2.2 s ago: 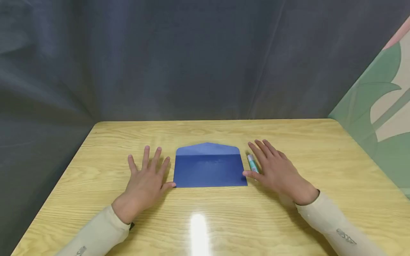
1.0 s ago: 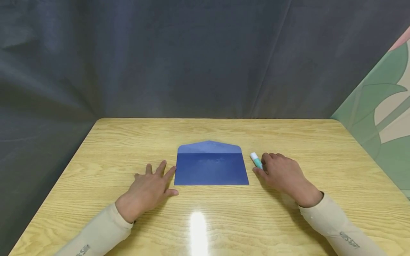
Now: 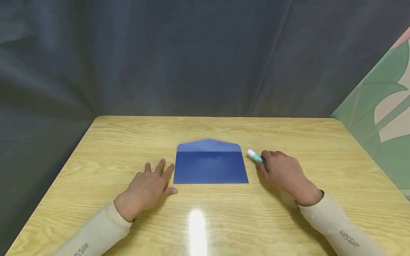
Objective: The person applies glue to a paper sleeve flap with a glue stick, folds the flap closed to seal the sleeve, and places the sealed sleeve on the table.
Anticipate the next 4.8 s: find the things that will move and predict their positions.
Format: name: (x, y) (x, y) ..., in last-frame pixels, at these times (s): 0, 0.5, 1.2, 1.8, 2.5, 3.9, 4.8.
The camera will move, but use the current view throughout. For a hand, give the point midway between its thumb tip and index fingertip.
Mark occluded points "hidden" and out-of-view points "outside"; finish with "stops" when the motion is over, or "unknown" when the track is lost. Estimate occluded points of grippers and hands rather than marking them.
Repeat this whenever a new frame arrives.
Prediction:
teal and white glue stick: (258, 158) (256, 158) (250, 158) (247, 161) (228, 175) (217, 183) (218, 182)
small white glue stick cap: (250, 152) (248, 153) (239, 157) (236, 161) (217, 175) (206, 184) (207, 183)
left hand: (179, 178) (180, 178) (180, 178) (184, 176) (207, 180) (213, 184) (212, 185)
right hand: (267, 165) (265, 163) (258, 160) (255, 162) (235, 175) (221, 185) (222, 185)

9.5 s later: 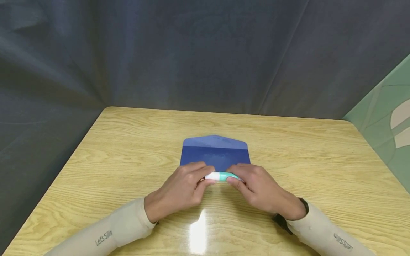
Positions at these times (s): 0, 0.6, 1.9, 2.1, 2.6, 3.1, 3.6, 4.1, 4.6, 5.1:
small white glue stick cap: (209, 176) (208, 173) (197, 155) (188, 144) (176, 137) (166, 135) (163, 141) stops
left hand: (219, 180) (217, 180) (206, 159) (196, 149) (183, 138) (173, 136) (168, 142) (167, 145) stops

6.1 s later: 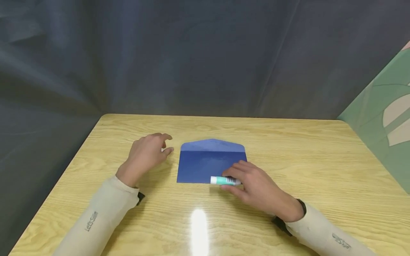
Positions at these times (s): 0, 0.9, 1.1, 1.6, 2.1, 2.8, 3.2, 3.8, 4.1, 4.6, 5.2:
teal and white glue stick: (225, 181) (225, 182) (225, 182) (225, 183) (225, 183) (223, 183) (223, 184) (221, 181) (219, 179) stops
left hand: (176, 145) (205, 174) (209, 177) (214, 175) (221, 181) (222, 185) (221, 186) (220, 183) (218, 180) stops

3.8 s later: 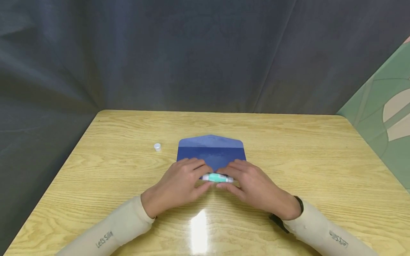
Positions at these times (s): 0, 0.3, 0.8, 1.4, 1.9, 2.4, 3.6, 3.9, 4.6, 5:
teal and white glue stick: (218, 178) (216, 176) (214, 172) (215, 173) (215, 168) (215, 169) (216, 172) stops
left hand: (217, 179) (215, 177) (213, 174) (214, 175) (215, 171) (214, 172) stops
right hand: (221, 182) (222, 179) (227, 175) (229, 175) (231, 170) (230, 170) (231, 173) (232, 172) (235, 176) (232, 173)

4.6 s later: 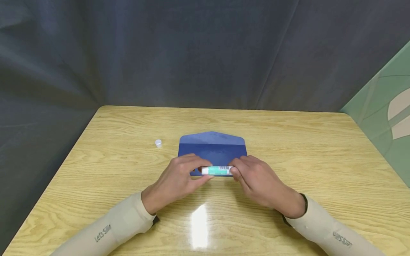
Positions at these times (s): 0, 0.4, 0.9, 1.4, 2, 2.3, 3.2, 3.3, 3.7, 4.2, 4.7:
teal and white glue stick: (218, 171) (216, 170) (215, 168) (216, 169) (216, 170) (216, 171) (216, 170) (216, 172) (218, 180) (220, 182) (224, 175)
left hand: (217, 173) (216, 172) (213, 171) (214, 173) (214, 174) (214, 174) (214, 174) (215, 175) (219, 182) (216, 181) (201, 176)
right hand: (236, 173) (233, 170) (229, 170) (233, 170) (232, 171) (232, 172) (229, 171) (226, 173) (224, 183) (223, 185) (226, 178)

